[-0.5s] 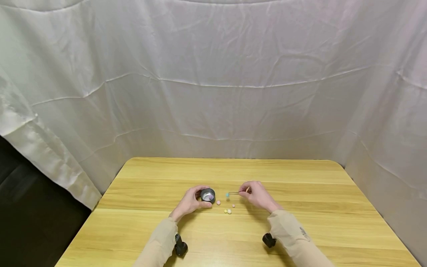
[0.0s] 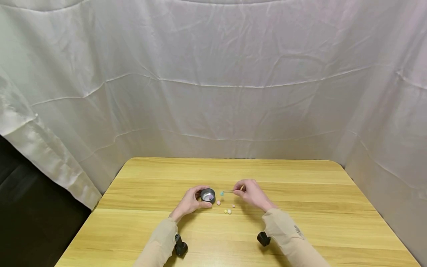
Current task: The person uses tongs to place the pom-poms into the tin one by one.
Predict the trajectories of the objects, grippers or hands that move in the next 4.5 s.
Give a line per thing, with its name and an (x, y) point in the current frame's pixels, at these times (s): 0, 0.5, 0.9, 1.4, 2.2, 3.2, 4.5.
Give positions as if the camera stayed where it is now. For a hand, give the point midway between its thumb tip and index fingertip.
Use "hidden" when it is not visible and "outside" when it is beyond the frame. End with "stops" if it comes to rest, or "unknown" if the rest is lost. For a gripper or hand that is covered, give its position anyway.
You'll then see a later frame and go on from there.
small metal tongs: (233, 191) (228, 190) stops
teal pom-pom: (222, 194) (217, 191) (215, 191) (213, 192) (207, 198) stops
right hand: (235, 192) (230, 190) (228, 190) stops

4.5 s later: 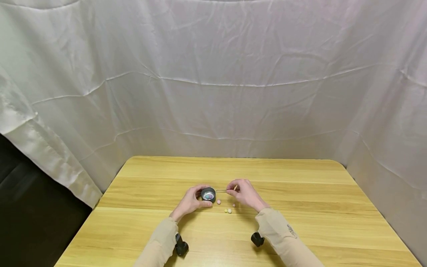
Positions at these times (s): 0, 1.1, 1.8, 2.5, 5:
small metal tongs: (225, 191) (226, 191) (229, 191) (231, 190) (243, 200)
right hand: (228, 192) (228, 192) (231, 192) (233, 191) (245, 201)

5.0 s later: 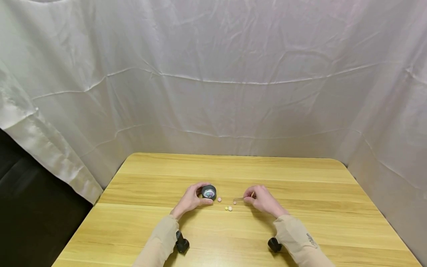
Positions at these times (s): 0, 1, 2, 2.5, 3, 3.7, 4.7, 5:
small metal tongs: (244, 198) (244, 198) (230, 188) (226, 187) (224, 187) (232, 194) stops
small pink pom-pom: (235, 202) (234, 201) (220, 190) (216, 189) (213, 189) hidden hidden hidden
right hand: (246, 200) (246, 199) (232, 190) (228, 188) (225, 187) (234, 194) (231, 197) (231, 197)

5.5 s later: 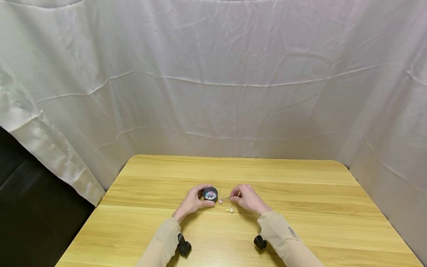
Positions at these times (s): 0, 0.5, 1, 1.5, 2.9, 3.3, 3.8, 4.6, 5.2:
small metal tongs: (231, 197) (231, 197) (231, 195) (228, 191) (230, 192) (239, 199) (242, 206) stops
large pink pom-pom: (221, 201) (221, 201) (221, 198) (218, 192) (215, 195) stops
right hand: (232, 198) (232, 198) (232, 196) (230, 191) (231, 192) (241, 200) (243, 207) stops

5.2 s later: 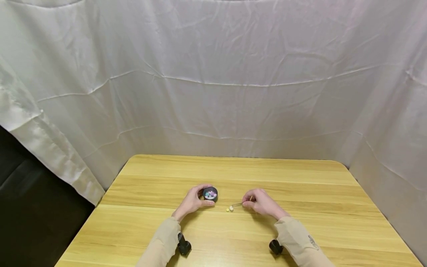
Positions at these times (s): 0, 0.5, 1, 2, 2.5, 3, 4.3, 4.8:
small metal tongs: (242, 203) (239, 198) (233, 192) (224, 191) (227, 192) (238, 205) stops
cream pom-pom: (231, 208) (228, 202) (222, 195) (213, 193) hidden hidden hidden hidden
right hand: (244, 204) (241, 199) (235, 193) (226, 192) (228, 193) (240, 205) stops

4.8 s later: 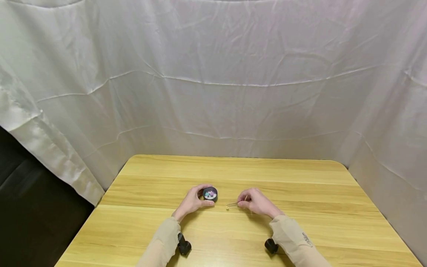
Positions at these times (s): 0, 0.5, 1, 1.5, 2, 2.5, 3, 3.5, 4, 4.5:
small metal tongs: (238, 203) (236, 198) (231, 192) (226, 191) (224, 190) (224, 190) (225, 191) (227, 191) (237, 190) (254, 195)
small yellow pom-pom: (227, 207) (226, 201) (220, 193) (215, 191) stops
right hand: (239, 204) (238, 199) (234, 193) (228, 191) (225, 190) (225, 190) (225, 191) (228, 192) (238, 192) (256, 196)

